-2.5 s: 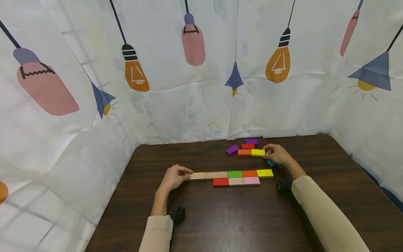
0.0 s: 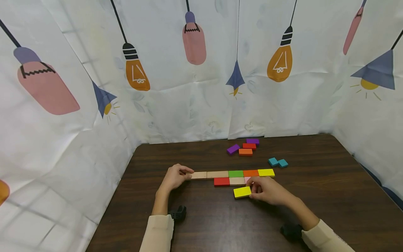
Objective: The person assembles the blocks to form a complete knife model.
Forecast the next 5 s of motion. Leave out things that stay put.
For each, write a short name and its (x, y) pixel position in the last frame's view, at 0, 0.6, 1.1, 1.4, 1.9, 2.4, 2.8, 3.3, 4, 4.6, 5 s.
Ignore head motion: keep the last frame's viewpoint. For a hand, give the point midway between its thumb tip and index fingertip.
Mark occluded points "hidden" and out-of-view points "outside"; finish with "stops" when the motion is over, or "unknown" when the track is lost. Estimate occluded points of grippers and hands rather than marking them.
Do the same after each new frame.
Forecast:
yellow rectangular block: (242, 192) (234, 193) (227, 191) (226, 191) (225, 191) stops
right hand: (243, 194) (235, 195) (228, 194) (226, 194) (225, 194) (222, 192) (222, 192) (222, 191) (222, 191) (221, 192) (224, 187)

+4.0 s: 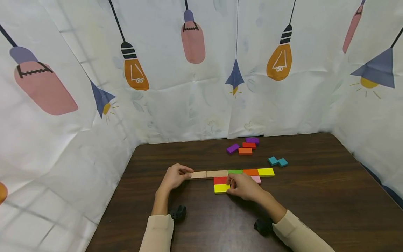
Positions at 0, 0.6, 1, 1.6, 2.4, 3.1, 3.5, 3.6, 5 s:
right hand: (221, 191) (221, 192) (223, 187) (242, 164) (256, 142) (254, 140) (252, 142) stops

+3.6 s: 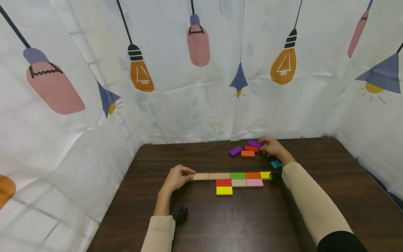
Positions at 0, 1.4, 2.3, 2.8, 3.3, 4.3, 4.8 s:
purple rectangular block: (255, 143) (254, 146) (258, 145) (259, 152) (260, 168) (248, 185) (246, 192)
right hand: (255, 146) (253, 147) (258, 146) (260, 154) (261, 169) (249, 185) (246, 192)

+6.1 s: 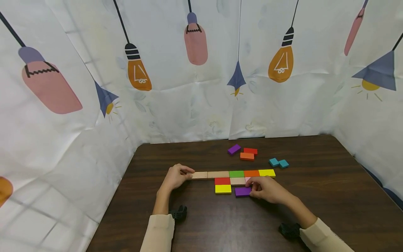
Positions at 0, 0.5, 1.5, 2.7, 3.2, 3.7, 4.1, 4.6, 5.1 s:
right hand: (243, 193) (242, 192) (240, 191) (239, 191) (241, 184) (256, 156) (251, 154) (247, 155) (245, 157)

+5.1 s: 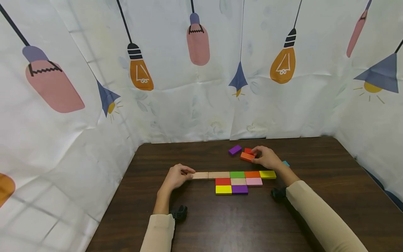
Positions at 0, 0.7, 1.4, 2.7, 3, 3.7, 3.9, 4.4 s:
orange rectangular block: (247, 157) (248, 158) (246, 160) (252, 162) (257, 165) (262, 180) (261, 184) (259, 188)
right hand: (246, 158) (246, 159) (245, 162) (252, 164) (258, 168) (263, 182) (261, 185) (259, 189)

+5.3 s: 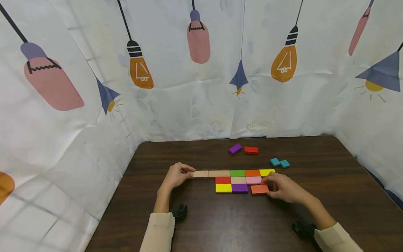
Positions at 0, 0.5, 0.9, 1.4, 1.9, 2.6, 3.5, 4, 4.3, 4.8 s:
right hand: (259, 191) (259, 192) (258, 192) (257, 191) (257, 191) (256, 190) (257, 190) (257, 185) (252, 168) (251, 151)

